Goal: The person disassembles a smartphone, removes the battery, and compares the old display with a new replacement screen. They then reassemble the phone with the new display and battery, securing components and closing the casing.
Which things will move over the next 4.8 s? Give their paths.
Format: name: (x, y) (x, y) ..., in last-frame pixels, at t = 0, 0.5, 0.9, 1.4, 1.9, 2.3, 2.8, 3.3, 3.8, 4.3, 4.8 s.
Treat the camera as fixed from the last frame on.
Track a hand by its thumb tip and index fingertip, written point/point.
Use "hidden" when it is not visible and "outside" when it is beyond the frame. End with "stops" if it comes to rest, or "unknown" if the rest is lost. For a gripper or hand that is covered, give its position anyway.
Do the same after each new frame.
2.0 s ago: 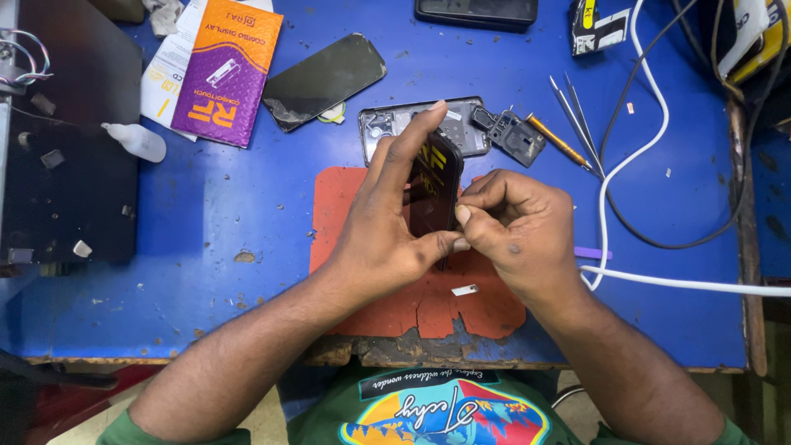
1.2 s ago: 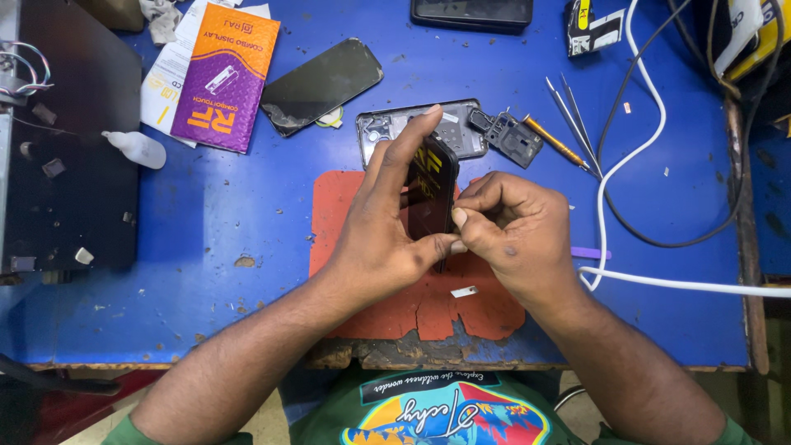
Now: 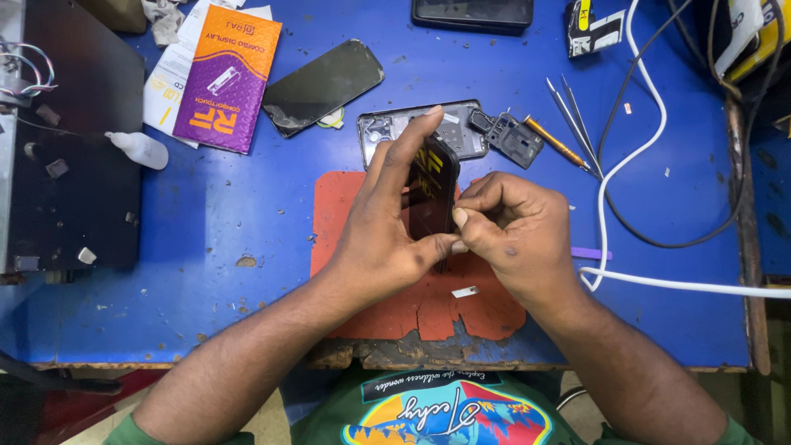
smartphone with RF-labelled replacement display: (433, 192) (397, 165) (435, 151) (437, 153) (439, 153) (439, 154) (438, 155) (435, 167) (425, 157) (427, 154) (421, 157)
left hand: (465, 247)/(434, 115) (439, 202)/(353, 82) (425, 182)/(355, 74) (418, 168)/(419, 137) (420, 172)/(420, 144) (420, 173)/(422, 143) (406, 160)/(395, 109) (391, 162)/(376, 111) (419, 213)/(369, 76) (421, 203)/(371, 90) (428, 209)/(363, 121)
right hand: (462, 214)/(463, 218) (445, 228)/(434, 192) (453, 198)/(449, 176) (453, 202)/(446, 176) (454, 204)/(447, 178) (455, 203)/(446, 179) (455, 202)/(449, 180) (488, 215)/(445, 148) (451, 242)/(468, 181) (454, 234)/(476, 179) (453, 243)/(464, 179)

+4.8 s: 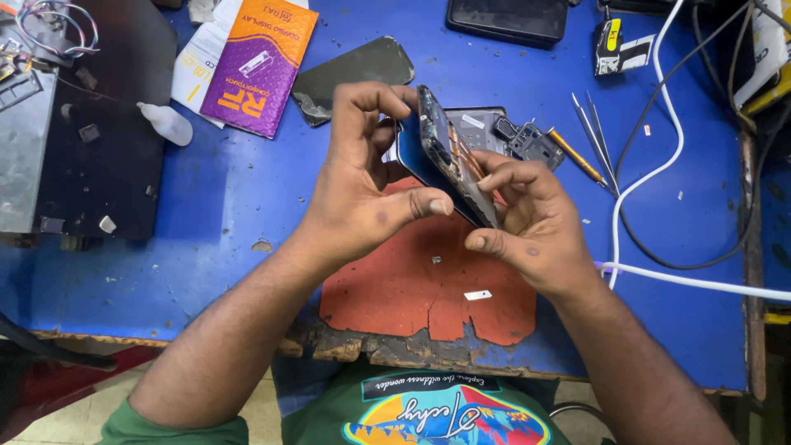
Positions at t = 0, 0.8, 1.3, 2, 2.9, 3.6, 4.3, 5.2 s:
smartphone with RF-labelled replacement display: (449, 158) (457, 147) (439, 155) (449, 149) (453, 138) (453, 153) (465, 140) (433, 150)
left hand: (453, 209)/(396, 118) (408, 140)/(373, 73) (426, 153)/(433, 134) (440, 180)/(445, 157) (448, 195)/(451, 157) (449, 195)/(456, 169) (455, 210)/(456, 151) (370, 135)/(471, 143)
right hand: (471, 245)/(487, 183) (478, 203)/(484, 159) (468, 213)/(459, 171) (476, 201)/(462, 178) (483, 196)/(473, 175) (488, 194)/(474, 152) (481, 198)/(476, 163) (461, 219)/(502, 129)

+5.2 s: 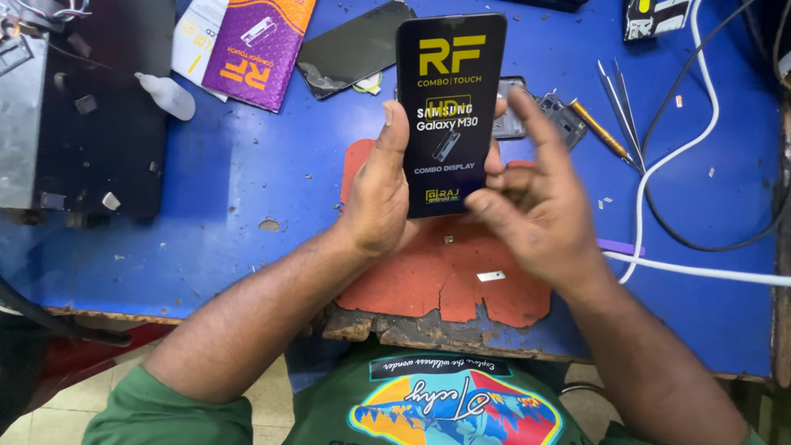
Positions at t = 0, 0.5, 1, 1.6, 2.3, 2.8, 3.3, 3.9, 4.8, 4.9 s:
smartphone with RF-labelled replacement display: (449, 117) (452, 120) (458, 117) (454, 113) (452, 114) (436, 97) (421, 90) (472, 55) (477, 116) (476, 119)
left hand: (380, 100)/(491, 110) (383, 93)/(499, 110) (397, 87)/(502, 106) (393, 84)/(491, 106) (396, 84)/(489, 105) (383, 70)/(476, 89) (369, 62)/(462, 81) (423, 10)/(505, 52) (428, 83)/(509, 111) (427, 88)/(505, 115)
right hand: (478, 194)/(525, 94) (741, 48)/(747, 24) (678, 2)/(672, 0) outside outside (618, 129)/(593, 151) (545, 176)/(538, 168) (575, 167)/(561, 164) (554, 150)/(565, 140) (549, 152)/(562, 142)

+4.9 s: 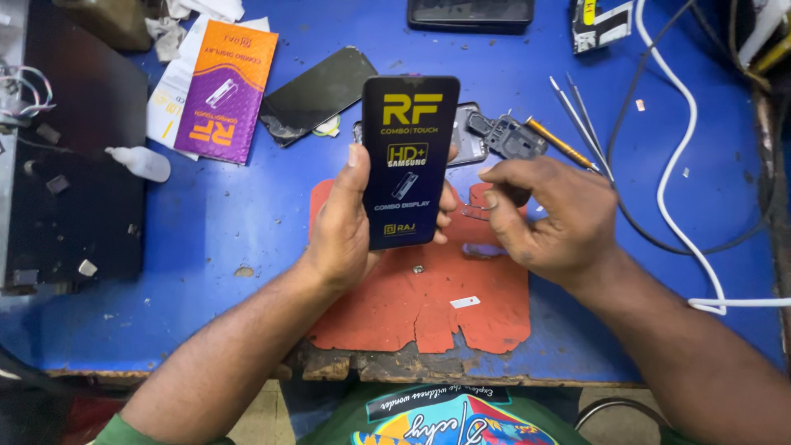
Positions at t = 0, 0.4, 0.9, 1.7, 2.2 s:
smartphone with RF-labelled replacement display: (407, 162) (409, 167) (397, 148) (444, 166) (460, 170)
left hand: (346, 142)/(441, 152) (348, 149)/(439, 160) (356, 170)/(427, 141) (443, 252)/(424, 129) (398, 237)/(386, 113)
right hand: (490, 184)/(496, 175) (483, 190)/(492, 177) (460, 215)/(466, 173) (435, 248)/(463, 190) (460, 244)/(509, 119)

